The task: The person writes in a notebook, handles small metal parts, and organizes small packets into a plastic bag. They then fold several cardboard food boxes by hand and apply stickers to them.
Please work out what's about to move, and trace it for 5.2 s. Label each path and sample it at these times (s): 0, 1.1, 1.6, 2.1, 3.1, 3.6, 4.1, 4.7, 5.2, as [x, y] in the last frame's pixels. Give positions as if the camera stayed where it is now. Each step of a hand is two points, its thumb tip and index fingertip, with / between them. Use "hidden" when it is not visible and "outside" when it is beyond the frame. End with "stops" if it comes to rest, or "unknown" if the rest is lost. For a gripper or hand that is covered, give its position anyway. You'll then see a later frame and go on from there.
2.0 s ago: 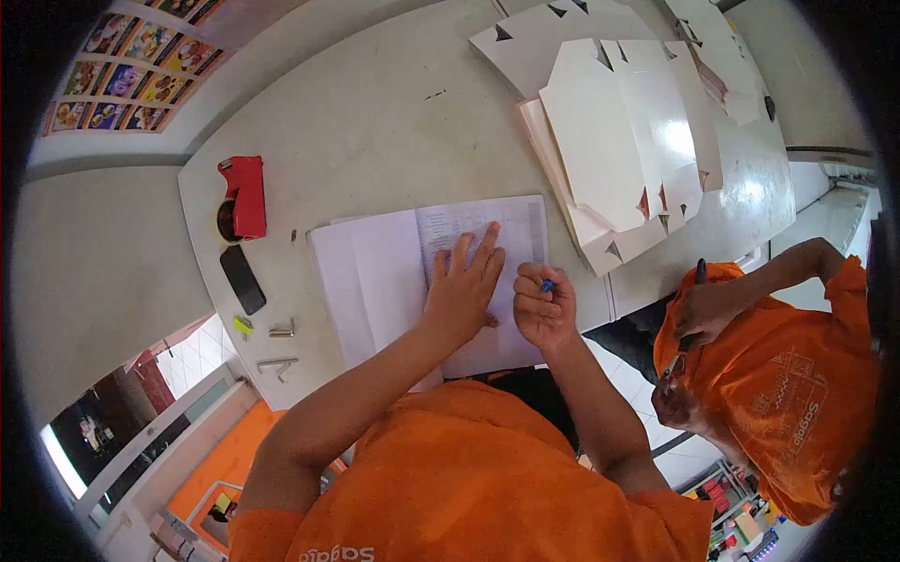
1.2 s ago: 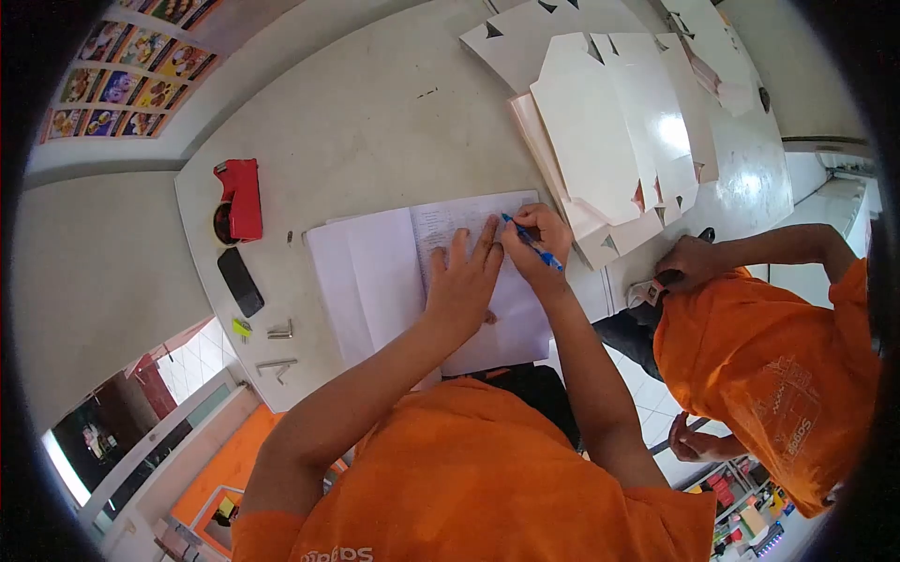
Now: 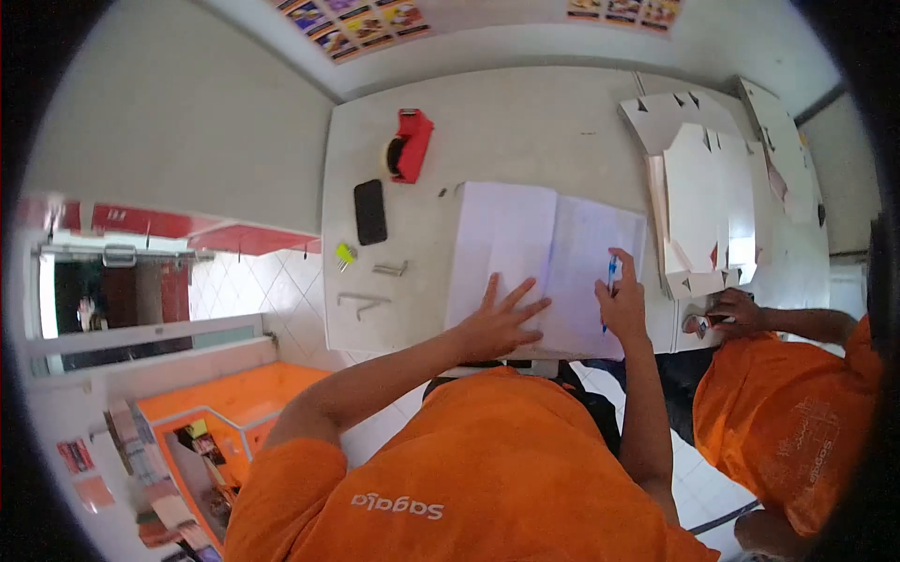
blue pen: [610, 285] [602, 252] stops
short L-shaped metal wrench: [391, 266] [495, 342] [437, 304] [419, 266] [419, 266] [419, 266] [419, 266] [419, 266] hidden
L-shaped metal wrench: [388, 273] [492, 369] [479, 353] [413, 303] stops
long metal hex key: [363, 296] [363, 296] [363, 296] [372, 315] [424, 405] [440, 426] [369, 352] [377, 302] [401, 295]
thin metal hex key: [366, 308] [366, 308] [366, 308] [375, 324] [430, 414] [463, 410] [454, 357] [421, 304] [421, 304]
left hand: [522, 346]/[540, 328] [484, 355]/[486, 356] [436, 304]/[439, 303] [366, 313]/[360, 298] [411, 391]/[410, 382] [425, 407]/[404, 371] [289, 337]/[301, 330] [327, 303]/[343, 311] [393, 324]/[387, 309]
right hand: [599, 283]/[615, 245] [495, 393]/[500, 374] [476, 347]/[479, 348] [448, 330]/[456, 314] [460, 442]/[463, 429] [493, 424]/[499, 414] [471, 351]/[477, 356] [465, 336]/[468, 322] [487, 369]/[490, 362]

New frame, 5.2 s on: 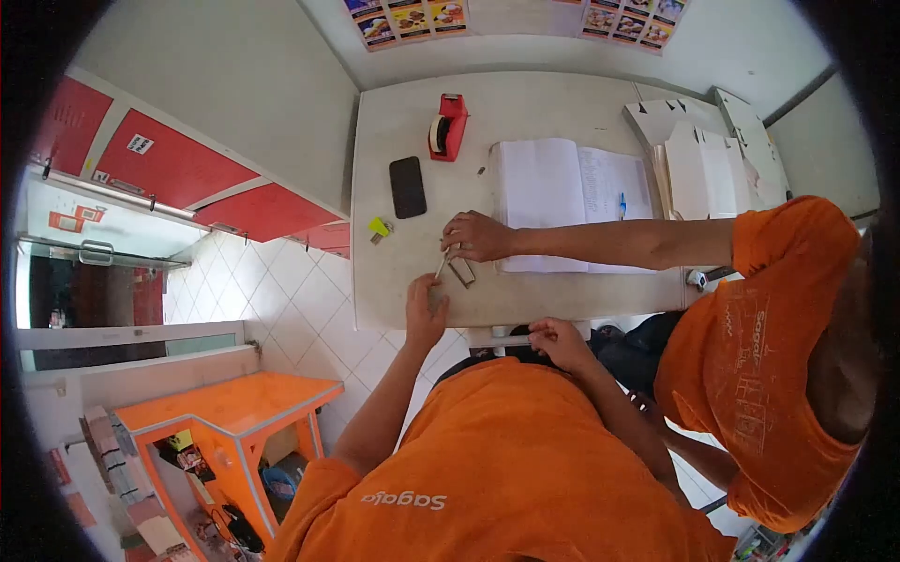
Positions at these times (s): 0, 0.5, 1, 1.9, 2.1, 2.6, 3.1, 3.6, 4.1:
hex key set in lime-green holder: [378, 228] [378, 228] [434, 262] [516, 368] [515, 373] [518, 343] [474, 373] [416, 473] [331, 469]
left hand: [437, 292]/[432, 277] [387, 250]/[370, 236] [442, 267]/[439, 254] [518, 376]/[548, 334] [509, 368]/[547, 345] [509, 341]/[509, 335] [453, 382]/[455, 363] [401, 486]/[399, 473] [320, 472]/[320, 467]
right hand: [532, 332]/[531, 327] [538, 352]/[538, 345] [538, 363]/[539, 353] [534, 364]/[528, 352] [529, 365]/[526, 357] [524, 332]/[521, 337] [491, 358]/[485, 362] [430, 470]/[431, 464] [425, 496]/[424, 491]

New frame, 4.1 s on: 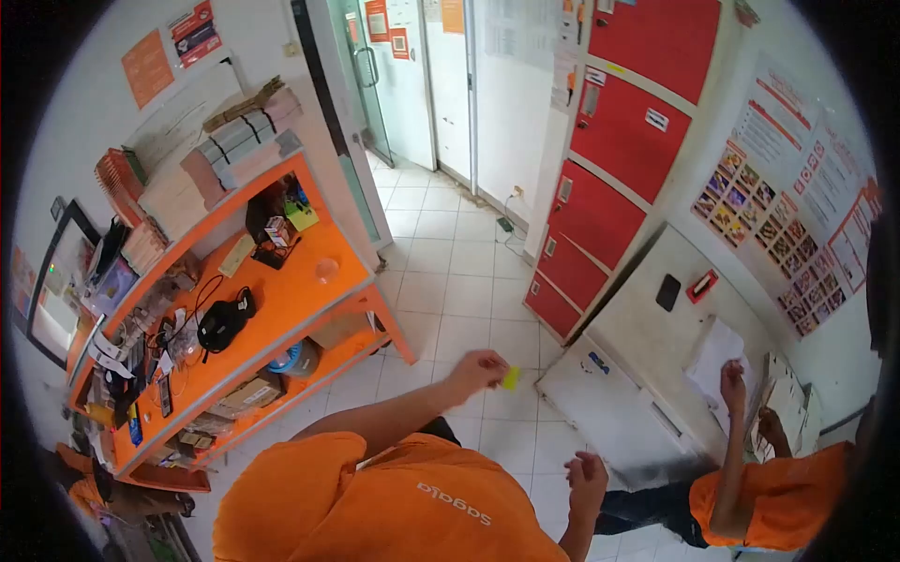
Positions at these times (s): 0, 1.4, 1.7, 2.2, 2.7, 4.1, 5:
open notebook: [720, 368] [720, 368] [720, 368] [720, 368] [730, 375] [734, 352] [734, 352]
hex key set in lime-green holder: [509, 377] [304, 210] hidden hidden hidden hidden hidden
left hand: [504, 368]/[503, 366] [329, 222]/[327, 215] [509, 466]/[532, 485] [698, 440]/[717, 454] [711, 407]/[729, 404] [796, 395]/[794, 387] [750, 408]/[758, 399]
right hand: [571, 457]/[572, 453] [476, 412]/[483, 410] [537, 432]/[545, 430] [605, 475]/[608, 476] [667, 437]/[666, 442] [675, 529]/[673, 530] [711, 492]/[711, 493]

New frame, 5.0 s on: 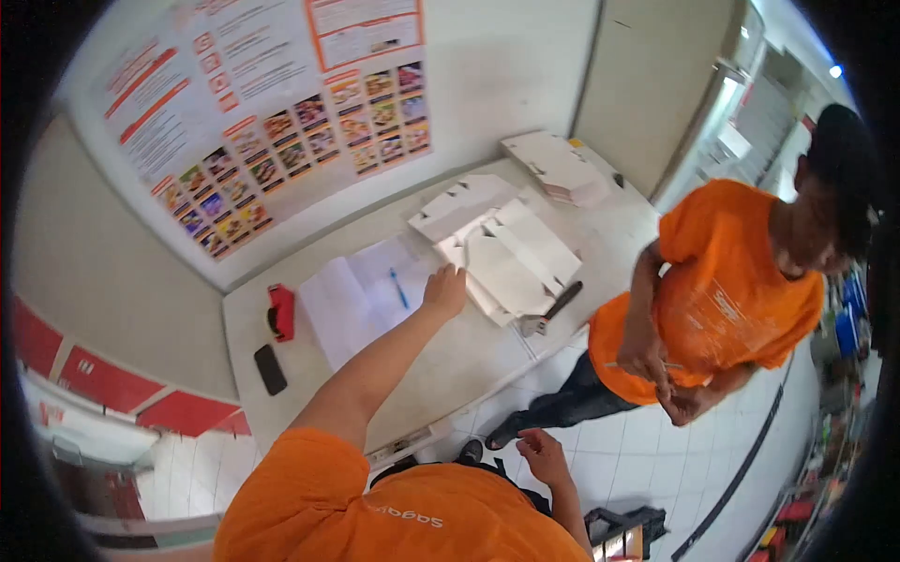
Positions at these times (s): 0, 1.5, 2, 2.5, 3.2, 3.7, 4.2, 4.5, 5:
foldable cardboard food box: hidden [470, 524] [498, 514] [513, 503] [518, 518] [532, 519] [451, 549] [444, 529] [490, 528]
left hand: [455, 300]/[452, 277] [470, 518]/[495, 505] [515, 519]/[527, 516] [478, 521]/[494, 517] [515, 516]/[534, 502] [531, 530]/[540, 530] [452, 549]/[461, 547] [442, 555]/[446, 548] outside
right hand: [519, 440]/[522, 432] [490, 549]/[510, 535] [472, 560]/outside [475, 541]/[478, 556] outside outside outside outside outside

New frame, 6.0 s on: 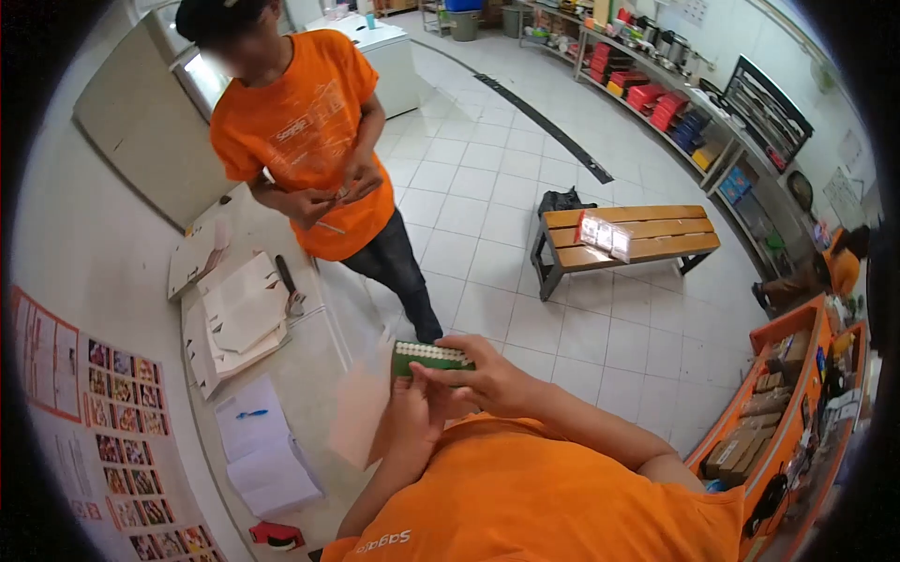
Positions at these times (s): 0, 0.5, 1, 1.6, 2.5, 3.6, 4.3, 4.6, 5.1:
foldable cardboard food box: [408, 377] [433, 363] [460, 392] [265, 398] hidden hidden hidden hidden [259, 409]
small pack of zip bags: hidden hidden hidden hidden hidden hidden [587, 230] [577, 214] [573, 213]
left hand: [420, 361]/[429, 351] [405, 360]/[404, 347] [451, 406]/[440, 377] [301, 416]/[290, 412] [573, 230]/[569, 226] [603, 233]/[601, 228] [600, 236]/[598, 236] [573, 213]/[573, 215] [564, 198]/[558, 196]
right hand: [448, 391]/[428, 361] [464, 377]/[458, 340] [471, 392]/[460, 369] [538, 374]/[531, 357] [622, 243]/[629, 244] [625, 235]/[624, 236] [629, 239]/[628, 242] [626, 231]/[630, 230] [579, 212]/[577, 214]

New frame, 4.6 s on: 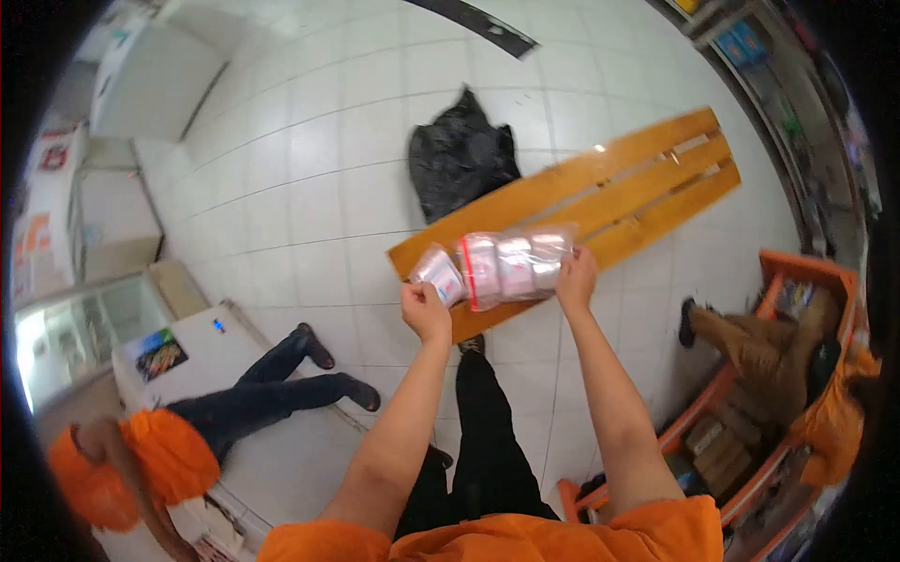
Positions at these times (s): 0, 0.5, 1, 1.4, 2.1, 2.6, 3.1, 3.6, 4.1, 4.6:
small pack of zip bags: [437, 275] [353, 546] outside outside outside outside outside outside outside outside
left hand: [429, 280]/[428, 284] [324, 546]/[316, 534] outside outside outside outside outside outside outside outside
right hand: [560, 254]/[569, 247] [363, 535]/[364, 529] outside outside outside outside outside outside outside outside/[310, 561]

